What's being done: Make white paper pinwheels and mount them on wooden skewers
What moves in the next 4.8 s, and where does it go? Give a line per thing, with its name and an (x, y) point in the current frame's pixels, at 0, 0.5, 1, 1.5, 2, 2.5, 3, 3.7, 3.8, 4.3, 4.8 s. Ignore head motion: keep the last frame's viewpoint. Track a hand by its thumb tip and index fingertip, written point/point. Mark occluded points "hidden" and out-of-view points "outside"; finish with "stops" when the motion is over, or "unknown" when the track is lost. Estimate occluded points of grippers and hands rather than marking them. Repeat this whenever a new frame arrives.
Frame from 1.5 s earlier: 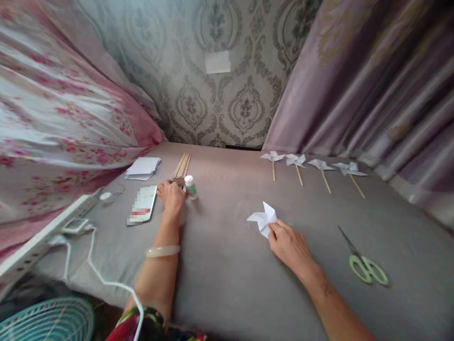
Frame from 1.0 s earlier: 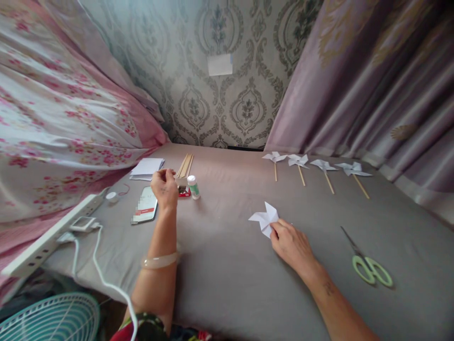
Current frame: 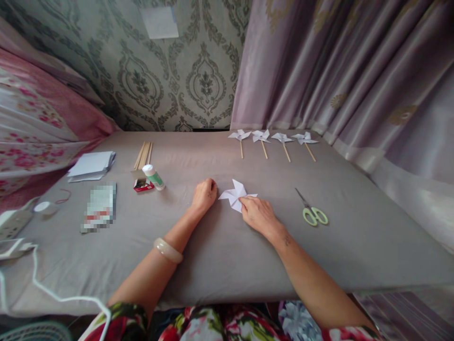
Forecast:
white paper pinwheel: (236, 196) (236, 197) (239, 195) (240, 195) (241, 196) (235, 187) (190, 180) stops
left hand: (213, 186)/(216, 186) (213, 183)/(215, 182) (233, 193)/(231, 190) (236, 193)/(234, 196) (236, 196)/(234, 198) (234, 188)/(235, 189) (190, 181)/(188, 181) (187, 183)/(185, 183) stops
right hand: (245, 205)/(239, 206) (245, 206)/(238, 205) (246, 205)/(238, 203) (246, 205)/(239, 202) (247, 206)/(239, 202) (251, 190)/(248, 189) (240, 189)/(240, 193) (215, 188)/(213, 188) (215, 187)/(213, 188) (218, 188)/(217, 191) (213, 188)/(214, 187)

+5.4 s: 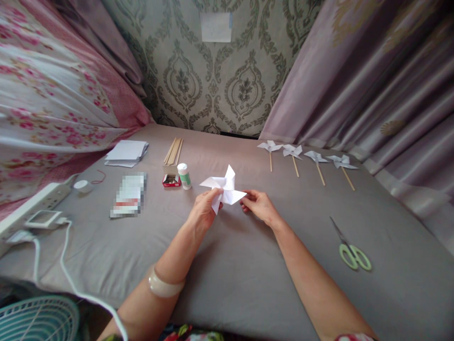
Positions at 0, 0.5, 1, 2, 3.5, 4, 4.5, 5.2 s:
white paper pinwheel: (224, 189) (218, 187) (223, 188) (232, 190) (234, 192) (234, 192) (234, 194) (237, 195)
small metal thumbtack: hidden (238, 201) (247, 192) (233, 194) hidden hidden hidden hidden
left hand: (223, 189)/(220, 190) (218, 186)/(214, 188) (224, 190)/(222, 190) (234, 193)/(234, 196) (239, 195)/(238, 195) stops
right hand: (239, 199)/(238, 196) (240, 199)/(237, 198) (247, 193)/(245, 193) (233, 194)/(235, 196) stops

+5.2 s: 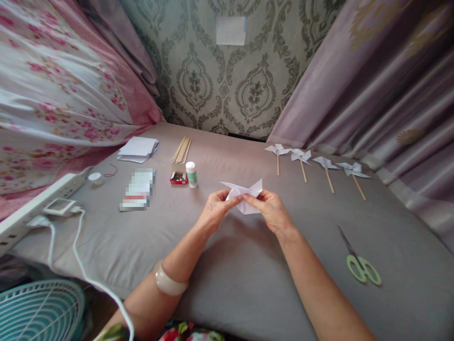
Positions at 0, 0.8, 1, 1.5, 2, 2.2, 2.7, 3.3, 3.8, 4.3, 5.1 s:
white paper pinwheel: (243, 196) (244, 198) (243, 198) (243, 195) (246, 200) (249, 202) (250, 203) (271, 218) (273, 217) (273, 218) (285, 207)
wooden skewer: hidden hidden hidden hidden hidden hidden hidden hidden hidden (183, 145) (235, 146)
small metal thumbtack: hidden hidden hidden (243, 195) hidden hidden hidden (271, 218) (273, 217) (273, 218) hidden
left hand: (245, 197)/(244, 196) (245, 199)/(242, 199) (245, 198)/(243, 199) (243, 195)/(242, 196) (247, 200)/(246, 200) (249, 203)/(250, 202) (252, 203)/(253, 202) (181, 145)/(180, 147) (187, 158)/(184, 156) (187, 156)/(184, 150) (235, 168)/(231, 165)
right hand: (243, 196)/(244, 192) (242, 197)/(244, 197) (242, 197)/(243, 196) (246, 193)/(244, 191) (245, 199)/(245, 197) (246, 202)/(248, 199) (247, 201)/(248, 199) (273, 218)/(272, 216) (274, 217)/(272, 215) (274, 217)/(269, 214) (287, 209)/(288, 208)

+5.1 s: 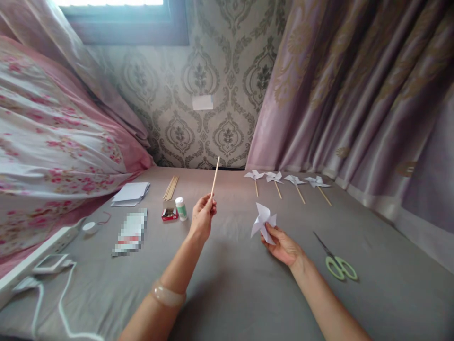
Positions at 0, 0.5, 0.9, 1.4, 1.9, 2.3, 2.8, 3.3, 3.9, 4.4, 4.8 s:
white paper pinwheel: (263, 224) (289, 181) (284, 185) (261, 198) (275, 203) (277, 210) (272, 210) (270, 210) stops
wooden skewer: (214, 181) (254, 205) (257, 211) (246, 228) (252, 213) (259, 219) stops
left hand: (216, 198)/(214, 196) (247, 226)/(248, 224) (251, 232)/(250, 232) (252, 220)/(252, 219) (257, 214)/(255, 207) (261, 225)/(262, 214) stops
right hand: (264, 224)/(266, 224) (280, 184)/(281, 182) (275, 187)/(278, 187) (259, 198)/(262, 195) (268, 196)/(272, 202) (268, 198)/(269, 207) (268, 203)/(267, 208) (267, 202)/(268, 209) (267, 203)/(267, 208) (268, 208)/(266, 205) (268, 208)/(265, 206)

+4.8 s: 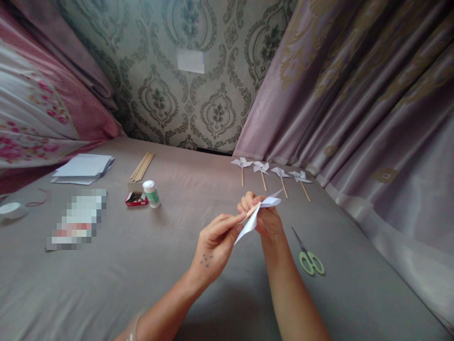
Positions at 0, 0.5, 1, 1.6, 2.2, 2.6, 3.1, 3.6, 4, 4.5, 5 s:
white paper pinwheel: (255, 212) (252, 210) (243, 196) (235, 194) (235, 195) (234, 195) (252, 191) (263, 194) (259, 189) (245, 186) (253, 191)
wooden skewer: (245, 218) hidden hidden (219, 235) (220, 232) (220, 232) (237, 219) (245, 216) (241, 215) (234, 218) (239, 220)
left hand: (245, 229)/(250, 217) (240, 230)/(250, 216) (235, 219)/(239, 214) (234, 216)/(232, 211) (233, 217)/(230, 213) (232, 217)/(230, 212) (243, 223)/(244, 217) (247, 228)/(250, 223) (244, 225)/(246, 219) (239, 220)/(244, 216) (242, 222)/(246, 220)
right hand: (257, 209)/(253, 205) (256, 206)/(252, 205) (245, 198)/(247, 192) (235, 195)/(236, 189) (233, 196)/(232, 195) (232, 196)/(232, 195) (252, 193)/(251, 189) (268, 190)/(260, 180) (263, 192)/(260, 185) (274, 182)/(270, 183) (255, 188)/(251, 189)

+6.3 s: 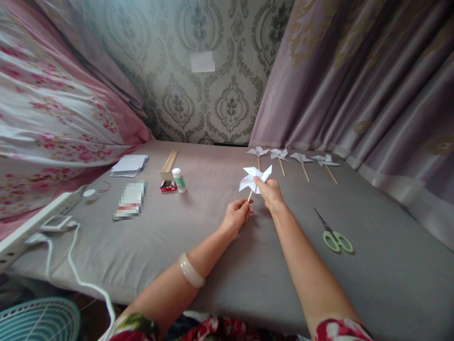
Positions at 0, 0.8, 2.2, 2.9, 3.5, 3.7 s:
white paper pinwheel: (255, 179) (272, 166) (255, 156) (256, 156) (258, 158) (261, 160)
wooden skewer: (248, 199) (257, 198) (246, 186) (245, 188) (247, 188) (249, 189)
left hand: (252, 200)/(255, 203) (255, 213)/(255, 215) (247, 204)/(247, 205) stops
right hand: (253, 176)/(253, 184) (269, 164)/(267, 167) (270, 180)/(267, 167) (259, 191)/(250, 191) (267, 179)/(258, 173) (277, 175)/(278, 156)

